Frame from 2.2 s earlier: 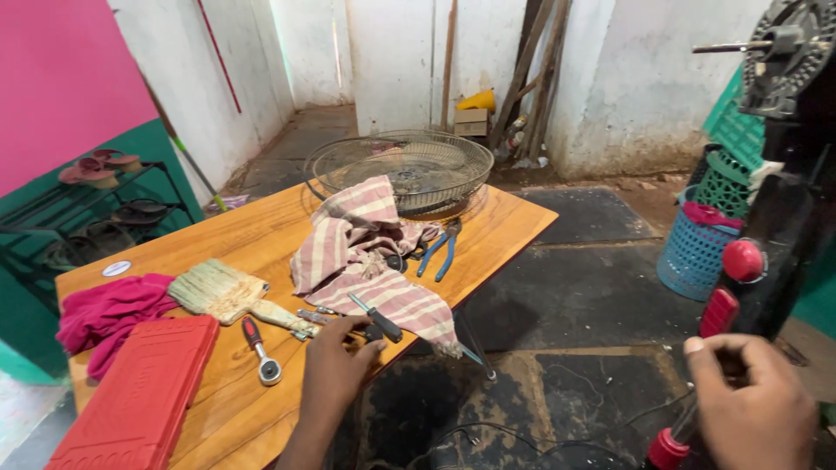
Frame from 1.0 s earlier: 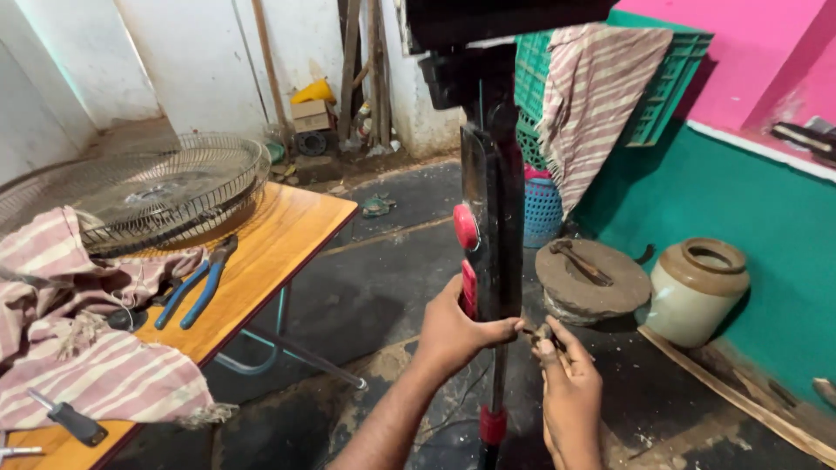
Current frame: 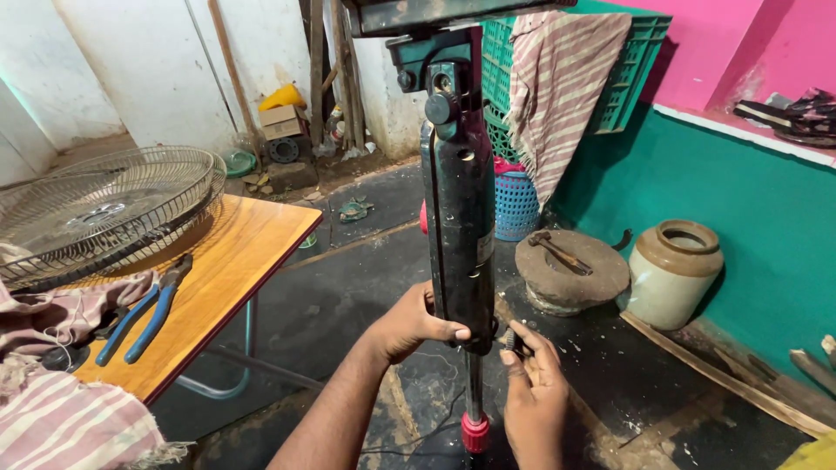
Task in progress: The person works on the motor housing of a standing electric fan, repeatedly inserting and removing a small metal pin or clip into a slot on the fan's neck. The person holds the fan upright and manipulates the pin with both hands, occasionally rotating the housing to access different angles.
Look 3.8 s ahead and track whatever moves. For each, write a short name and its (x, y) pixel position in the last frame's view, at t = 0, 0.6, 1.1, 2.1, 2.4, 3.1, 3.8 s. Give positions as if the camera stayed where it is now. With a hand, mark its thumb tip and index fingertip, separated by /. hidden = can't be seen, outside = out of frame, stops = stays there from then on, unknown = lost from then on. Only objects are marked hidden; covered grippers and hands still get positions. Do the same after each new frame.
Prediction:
right hand: (505, 351)/(513, 323) (498, 347)/(507, 326) (512, 322)/(507, 333) (510, 340)/(511, 322) (511, 326)/(501, 340) (509, 341)/(509, 327) (506, 337)/(506, 329)

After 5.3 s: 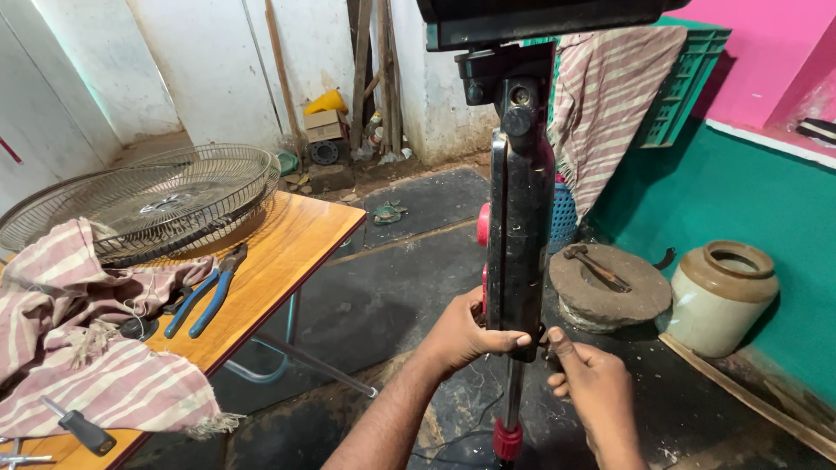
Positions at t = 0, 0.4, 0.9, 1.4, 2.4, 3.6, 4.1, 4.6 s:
black pedestal fan: (519, 235) (519, 234) (518, 234) (514, 232) (512, 230) (504, 233) (513, 237) (536, 235)
left hand: (527, 343)/(518, 304) (527, 342)/(520, 303) (527, 342)/(518, 302) (524, 341)/(516, 303) (543, 333)/(521, 291) (550, 316)/(484, 296) (536, 350)/(519, 304) (497, 332)/(565, 298)
right hand: (555, 333)/(550, 361) (556, 334)/(557, 341) (550, 359)/(554, 334) (554, 352)/(558, 341) (498, 355)/(510, 359) (495, 359)/(501, 358) (500, 383)/(500, 370) (492, 381)/(522, 379)

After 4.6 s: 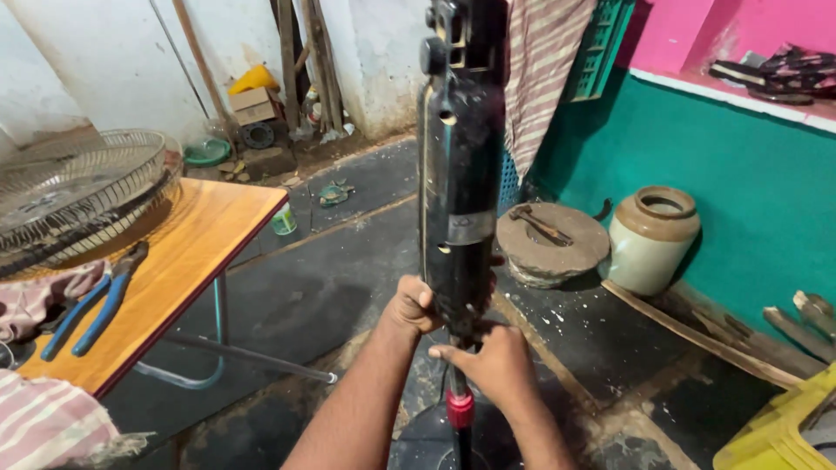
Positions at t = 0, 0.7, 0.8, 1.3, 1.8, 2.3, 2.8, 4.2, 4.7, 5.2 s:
black pedestal fan: (460, 196) (447, 191) (443, 190) (412, 170) (402, 169) (396, 157) (406, 156) (431, 191) (450, 172) (423, 173)
black round screw knob: (432, 56) (432, 56) (432, 56) (432, 56) (432, 56) (432, 56) (432, 56) (432, 56) (432, 56) (425, 74)
left hand: (423, 301)/(494, 258) (498, 233)/(442, 191) (490, 224)/(441, 193) (445, 189)/(408, 174) (431, 173)/(404, 158) (424, 160)/(405, 153) (438, 166)/(402, 154) (469, 219)/(404, 221) (481, 216)/(461, 196) (457, 221)/(395, 194)
right hand: (430, 352)/(461, 346) (437, 341)/(454, 335) (438, 341)/(453, 322) (418, 329)/(436, 296) (409, 337)/(435, 291) (408, 338)/(435, 287) (447, 309)/(453, 306) (521, 290)/(509, 299) (508, 296)/(511, 260) (389, 65)/(428, 65)

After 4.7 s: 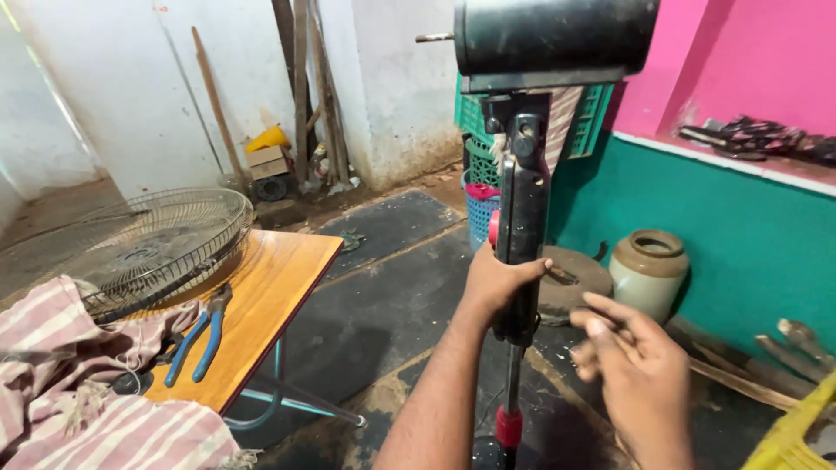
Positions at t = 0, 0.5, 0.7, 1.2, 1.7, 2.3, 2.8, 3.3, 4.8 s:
black pedestal fan: (521, 228) (495, 227) (499, 227) (500, 229) (499, 228) (496, 228) (500, 227) (496, 229) (500, 247)
left hand: (552, 262)/(527, 246) (532, 266)/(476, 245) (536, 267)/(477, 245) (537, 268)/(476, 245) (538, 268)/(478, 244) (536, 270)/(474, 247) (538, 267)/(476, 244) (532, 269)/(476, 246) (485, 249)/(492, 249)
right hand: (591, 320)/(586, 294) (503, 158)/(528, 158) (501, 152)/(524, 156) (500, 163)/(531, 156) (501, 165)/(535, 152) (504, 142)/(531, 164) (499, 167)/(551, 145) (528, 167)/(496, 152) (500, 160)/(519, 155)

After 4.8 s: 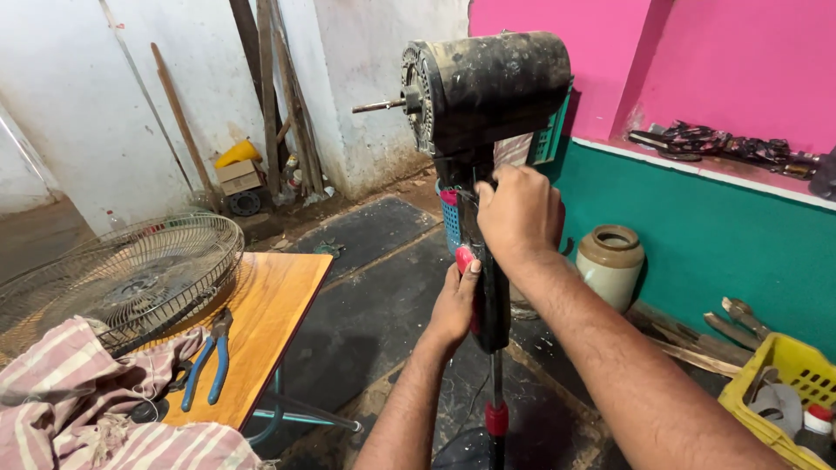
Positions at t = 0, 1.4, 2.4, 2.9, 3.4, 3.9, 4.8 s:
black pedestal fan: (486, 261) (471, 258) (443, 358) (443, 358) (483, 273) (500, 262) (514, 240)
dusty knob with long bolt: hidden hidden outside outside (535, 358) (552, 338) (483, 396)
black round screw knob: hidden (484, 191) outside outside stops
left hand: (472, 262)/(476, 259) (468, 257)/(469, 255) outside (280, 455)/(325, 430) (510, 331)/(444, 309) (522, 331)/(497, 310) (470, 364)/(482, 380)
right hand: (481, 188)/(496, 182) (471, 203)/(472, 184) outside outside/(329, 445) (542, 349)/(536, 333) (535, 340)/(531, 324) (475, 397)/(483, 372)

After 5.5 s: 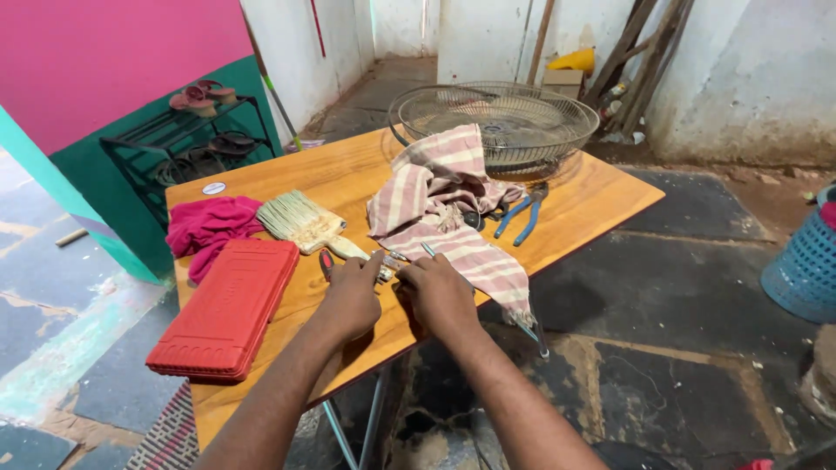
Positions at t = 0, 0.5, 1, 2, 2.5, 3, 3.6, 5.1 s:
black pedestal fan: (760, 463) (760, 463) outside outside outside outside stops
dusty knob with long bolt: (514, 346) (379, 300) hidden hidden hidden hidden hidden hidden
black round screw knob: (492, 314) (601, 360) outside outside outside outside outside outside
left hand: (363, 297)/(378, 253) (556, 329)/(551, 285) outside outside outside outside outside outside
right hand: (408, 290)/(401, 274) (649, 362)/(622, 356) outside outside outside outside outside outside

